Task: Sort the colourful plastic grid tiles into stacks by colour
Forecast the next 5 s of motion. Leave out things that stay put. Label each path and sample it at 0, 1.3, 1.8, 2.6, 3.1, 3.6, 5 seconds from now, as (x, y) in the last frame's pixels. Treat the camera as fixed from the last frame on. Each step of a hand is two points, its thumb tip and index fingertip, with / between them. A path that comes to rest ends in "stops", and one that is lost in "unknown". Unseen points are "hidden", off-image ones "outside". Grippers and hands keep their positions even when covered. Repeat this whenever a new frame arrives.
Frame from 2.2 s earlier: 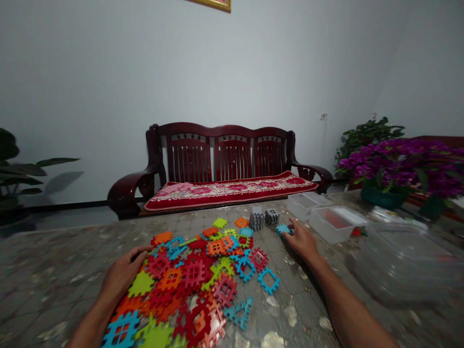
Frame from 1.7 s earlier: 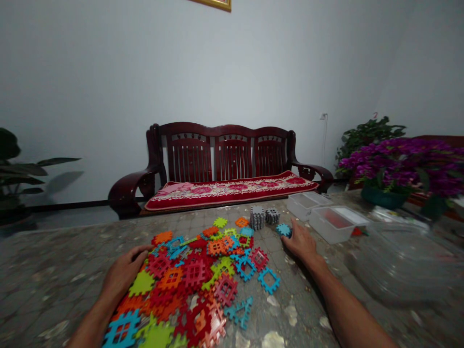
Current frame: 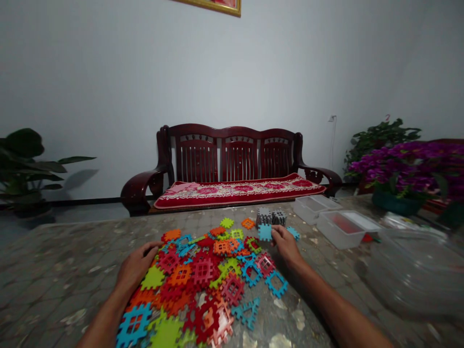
light blue solid tile: (265, 232) (292, 227) (291, 230) stops
blue square frame tile: (252, 273) (252, 273) (252, 273) (252, 273) (252, 273) (252, 274) (255, 247)
crimson window tile: (265, 263) (265, 263) (265, 263) (265, 263) (265, 263) (263, 261) (265, 237)
right hand: (272, 230)/(267, 231) (295, 232)/(299, 219) (294, 236)/(298, 221) (287, 232)/(286, 220) (262, 244)/(259, 243) (265, 258)/(267, 257) (260, 237)/(261, 239)

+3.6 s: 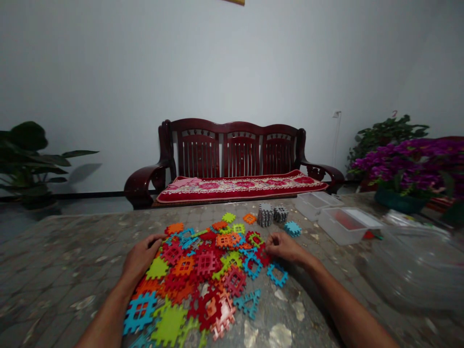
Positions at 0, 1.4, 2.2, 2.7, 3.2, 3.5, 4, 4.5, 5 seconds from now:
blue square frame tile: (253, 267) (256, 241) (267, 242) (272, 245) (277, 248) (277, 246) (280, 240) (277, 237) (276, 237)
crimson window tile: (265, 254) (267, 232) (266, 225) (251, 235) hidden hidden hidden hidden hidden
right hand: (266, 252)/(268, 251) (262, 231)/(262, 234) (268, 226)/(265, 223) (257, 229)/(252, 218) (278, 226)/(272, 223) (277, 253)/(274, 240) (286, 246)/(276, 238) (281, 244)/(275, 235) (282, 265)/(273, 263)

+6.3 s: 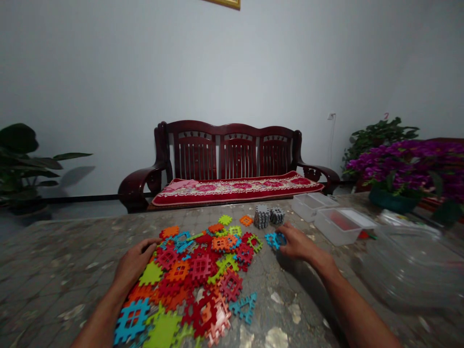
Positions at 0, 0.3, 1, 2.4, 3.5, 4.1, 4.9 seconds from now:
light blue solid tile: (289, 228) (289, 228) (289, 228) (283, 226) (275, 216) (291, 224) (292, 225)
stack of dark grey tiles: (276, 217) (276, 217) (276, 217) (276, 217) (272, 207) stops
right hand: (283, 248)/(275, 239) (278, 243)/(271, 233) (277, 245)/(271, 238) (284, 232)/(288, 223) (277, 223)/(280, 218) (293, 229)/(295, 225) (272, 247)/(276, 229)

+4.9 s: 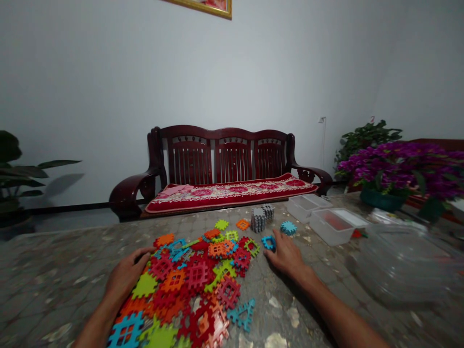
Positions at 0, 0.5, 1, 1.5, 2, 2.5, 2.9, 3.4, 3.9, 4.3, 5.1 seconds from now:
light blue solid tile: (289, 227) (289, 227) (289, 227) (289, 227) (289, 227) (289, 227) (289, 227) (287, 226) (283, 226) (279, 226) (279, 225)
blue square frame tile: (269, 243) (267, 241) (268, 240) (263, 236) (260, 232) (257, 226) (262, 229) stops
stack of light grey tiles: (258, 221) (258, 221) (258, 221) (258, 221) (257, 217) (254, 213) stops
right hand: (269, 250)/(273, 232) (266, 246)/(272, 232) (269, 246)/(271, 235) (265, 241)/(265, 232) (263, 237)/(264, 229) (260, 230)/(262, 224) (265, 235)/(265, 228) (286, 231)/(294, 218) (286, 232)/(290, 223) (282, 229)/(283, 217) (234, 253)/(230, 231)

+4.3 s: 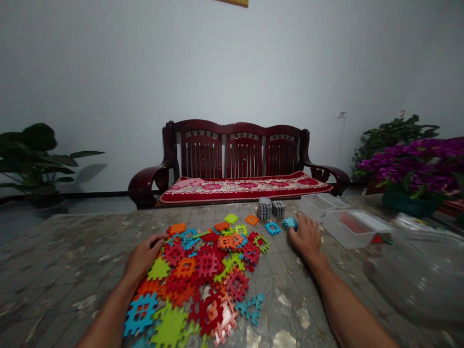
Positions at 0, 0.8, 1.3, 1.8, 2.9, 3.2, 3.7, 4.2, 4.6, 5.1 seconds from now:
blue solid tile: hidden (247, 240) (245, 231) (254, 238) (273, 224) stops
right hand: (293, 227)/(295, 215) (243, 247)/(240, 225) (252, 233)/(245, 229) (265, 239)/(257, 230) (272, 228)/(278, 217) (270, 229)/(277, 217) (271, 232)/(279, 217) (274, 232)/(280, 217) (256, 250)/(255, 249) (251, 263)/(249, 256)

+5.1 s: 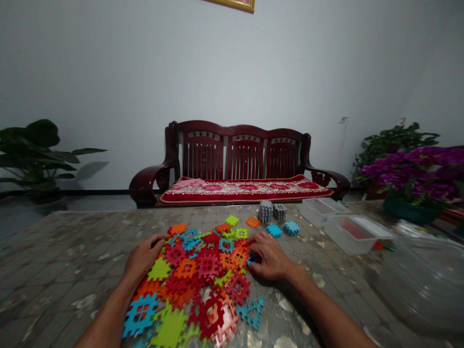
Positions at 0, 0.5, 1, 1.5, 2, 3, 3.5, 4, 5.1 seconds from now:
blue triangle tile: (252, 259) (252, 238) (251, 240) stops
light blue window tile: (226, 246) (226, 246) (226, 246) (225, 246) (268, 232) (290, 248) (295, 223) (293, 224) (290, 227)
right hand: (251, 267)/(250, 259) (252, 244)/(251, 242) (238, 249)/(232, 247) (230, 253)/(229, 252) (272, 227)/(269, 232) (296, 256)/(289, 245) (298, 229)/(297, 217) (296, 229)/(294, 216) (227, 299)/(224, 254)

